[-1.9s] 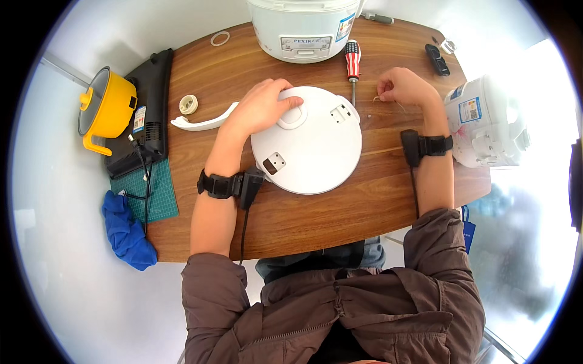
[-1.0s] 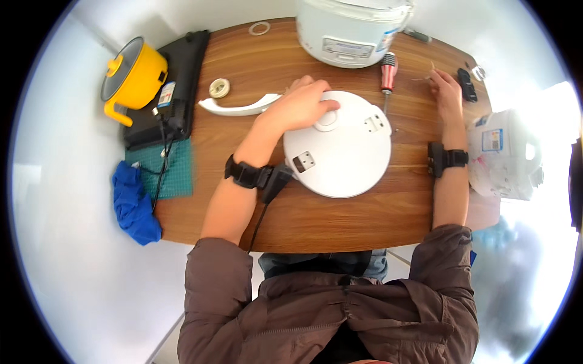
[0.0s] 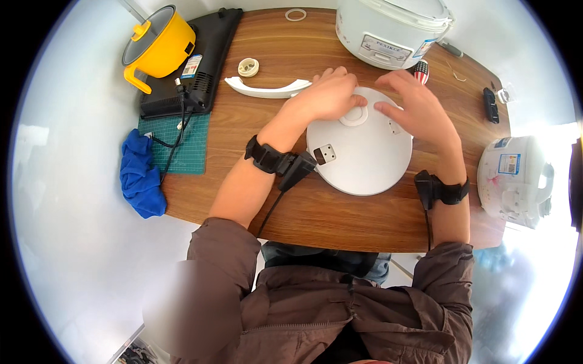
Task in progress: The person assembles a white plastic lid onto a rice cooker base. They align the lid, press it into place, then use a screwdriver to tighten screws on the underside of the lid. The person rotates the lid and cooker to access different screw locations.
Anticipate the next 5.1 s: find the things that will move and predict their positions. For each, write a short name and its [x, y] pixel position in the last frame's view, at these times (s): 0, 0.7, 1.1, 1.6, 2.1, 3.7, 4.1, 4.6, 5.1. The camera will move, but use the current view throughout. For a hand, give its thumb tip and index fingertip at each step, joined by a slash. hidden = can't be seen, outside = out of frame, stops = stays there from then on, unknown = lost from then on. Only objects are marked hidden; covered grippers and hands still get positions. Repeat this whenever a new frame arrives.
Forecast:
round white plastic lid: [359, 142] [358, 137] [355, 126] [358, 127] [358, 127] [358, 127] [358, 127] [358, 127] [345, 124]
curved white plastic handle: [268, 92] [272, 86] [281, 62] [322, 100] [357, 99] [367, 91] [373, 50] [383, 61] [341, 116]
left hand: [363, 102]/[350, 92] [298, 102]/[288, 85] [310, 61]/[293, 57] [367, 114]/[358, 93] [378, 118]/[371, 97] [371, 88]/[383, 65] [379, 58]/[381, 13] [317, 64]/[319, 51] [323, 84]/[314, 80]
right hand: [381, 102]/[382, 81] [384, 127]/[391, 101] [380, 112]/[388, 93] [404, 87]/[398, 80] [403, 99]/[395, 90] [407, 78]/[399, 56] [396, 97]/[388, 67] [398, 81]/[403, 60] [361, 124]/[351, 104]

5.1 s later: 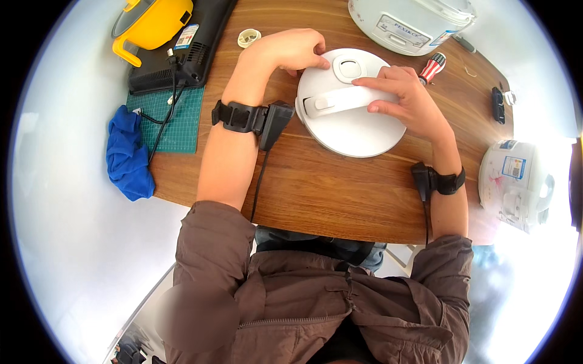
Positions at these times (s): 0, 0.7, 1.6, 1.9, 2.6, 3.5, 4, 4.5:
round white plastic lid: [352, 106] [350, 108] [358, 82] [363, 68] [456, 4] [473, 21] [477, 24] [479, 39]
curved white plastic handle: [353, 96] [348, 95] [359, 92] [358, 90] [428, 42] [457, 77] [463, 76] [470, 94]
left hand: [330, 62]/[320, 56] [335, 64]/[335, 51] [345, 43]/[359, 25] [343, 33]/[358, 9] outside [410, 27]/outside [433, 28]/outside [450, 63]/[440, 23]
right hand: [369, 107]/[360, 85] [365, 104]/[356, 83] [368, 104]/[409, 30] [387, 99]/[408, 35] [462, 84]/[491, 44] [484, 107]/[507, 50] [492, 103]/[509, 51] [488, 112]/[512, 60]

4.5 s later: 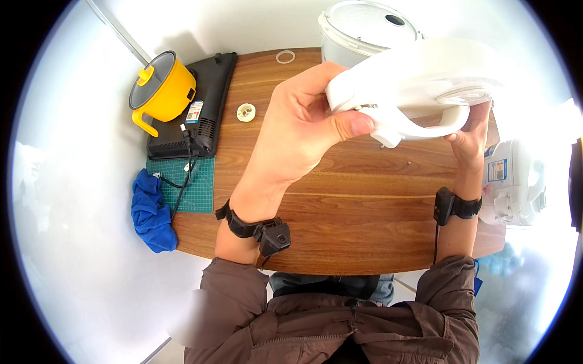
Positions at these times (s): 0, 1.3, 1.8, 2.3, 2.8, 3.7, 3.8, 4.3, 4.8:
round white plastic lid: [417, 77] [398, 61] [386, 62] [386, 53] [372, 71] [371, 70] [370, 69] [266, 40] [268, 69]
curved white plastic handle: [419, 129] [402, 108] [392, 105] [377, 107] hidden hidden hidden hidden hidden
left hand: [376, 123]/[370, 88] [358, 82]/[344, 45] [344, 90]/[335, 37] [252, 49]/[292, 15] [299, 101]/[356, 62] [344, 93]/[339, 59] [350, 96]/[341, 59] [241, 56]/[227, 30] [252, 96]/[246, 77]
right hand: [445, 136]/[466, 72] [433, 118]/[451, 66] [424, 116]/[442, 63] [423, 128]/[456, 73] [407, 128]/[414, 126] [420, 97]/[422, 71] [422, 91]/[424, 68] [439, 110]/[438, 110] [410, 123]/[411, 115]

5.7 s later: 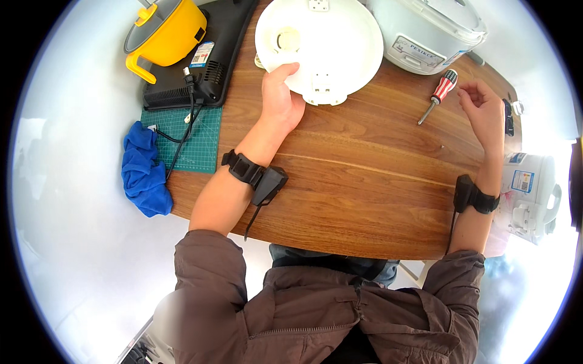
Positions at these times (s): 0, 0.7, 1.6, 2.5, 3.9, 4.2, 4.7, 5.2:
round white plastic lid: [319, 45] [322, 48] [181, 23] outside outside outside [223, 4] [222, 5]
white rice cooker base with gray label: [428, 33] [428, 33] [428, 33] [428, 33] [420, 34] stops
left hand: [296, 63]/[299, 47] [302, 66]/[305, 49] [166, 25]/[168, 3] [195, 25]/[194, 10] [203, 23]/[202, 8] [200, 25]/[200, 8] [194, 25]/[192, 5] [193, 25]/[193, 6]
right hand: [463, 89]/[463, 86] [451, 93]/[449, 87] [437, 102]/[436, 98] [449, 71]/[449, 66] [470, 10]/[476, 7] [449, 22]/[456, 17] [423, 59]/[406, 6] [431, 66]/[414, 18]

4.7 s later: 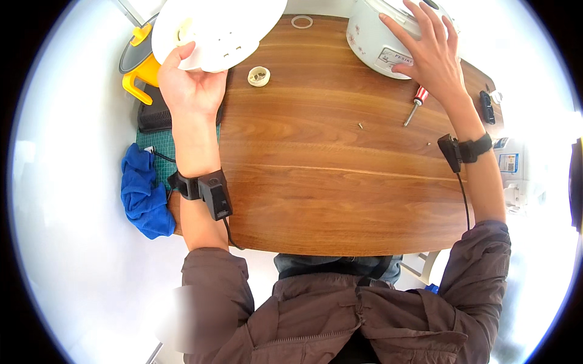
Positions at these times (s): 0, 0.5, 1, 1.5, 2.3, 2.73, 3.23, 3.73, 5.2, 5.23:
round white plastic lid: [219, 24] [218, 24] [222, 23] [207, 12] [306, 32] [306, 39] [357, 88] [379, 126] [391, 126] [391, 126]
white rice cooker base with gray label: [392, 36] [395, 39] [397, 44] [361, 21] [388, 51] stops
small metal screw: [428, 143] [428, 143] [428, 143] [428, 143] [428, 143] [444, 148] [437, 153] [423, 161] [387, 163] [387, 162]
left hand: [194, 44]/[188, 25] [193, 43]/[190, 26] [198, 44]/[194, 26] [184, 48]/[182, 34] [255, 51]/[254, 25] [264, 57]/[262, 31] [305, 93]/[315, 73] [348, 128]/[352, 111] [362, 152]/[373, 135] [361, 152]/[372, 135]
right hand: [403, 65]/[385, 18] [411, 70]/[392, 28] [417, 74]/[399, 39] [356, 46]/[328, 30] [447, 127]/[446, 118] [428, 144]/[427, 139] [448, 111]/[448, 107] [402, 154]/[404, 148] [376, 163]/[391, 162] [376, 162]/[391, 161]

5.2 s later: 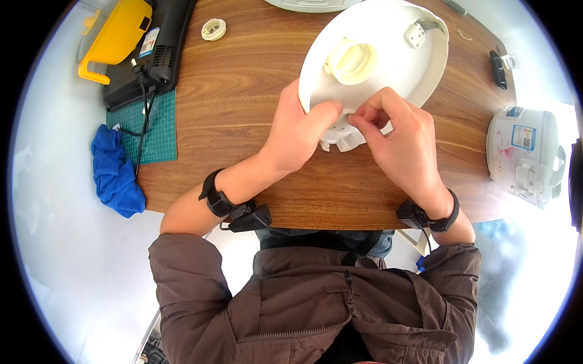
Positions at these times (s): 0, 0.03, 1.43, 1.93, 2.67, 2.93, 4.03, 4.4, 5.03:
round white plastic lid: [373, 71] [373, 71] [369, 96] [374, 99] [367, 95] [367, 94] [368, 92] [371, 92] [366, 96]
stars-and-stripes screwdriver: hidden hidden [418, 30] [475, 30] [479, 83] [416, 88] [392, 151] [369, 165] [380, 152]
left hand: [333, 104]/[350, 83] [333, 104]/[349, 83] [326, 106]/[338, 90] [331, 109]/[344, 92] [332, 92]/[350, 85] [331, 91]/[351, 87] [329, 82]/[352, 82] [334, 89]/[355, 84] [331, 91]/[353, 83]
right hand: [356, 119]/[375, 117] [356, 118]/[375, 117] [421, 19]/[442, 22] [476, 20]/[488, 11] [428, 112]/[473, 16] [390, 120]/[415, 24] [390, 167]/[392, 103] [377, 190]/[367, 74] [387, 170]/[359, 115]

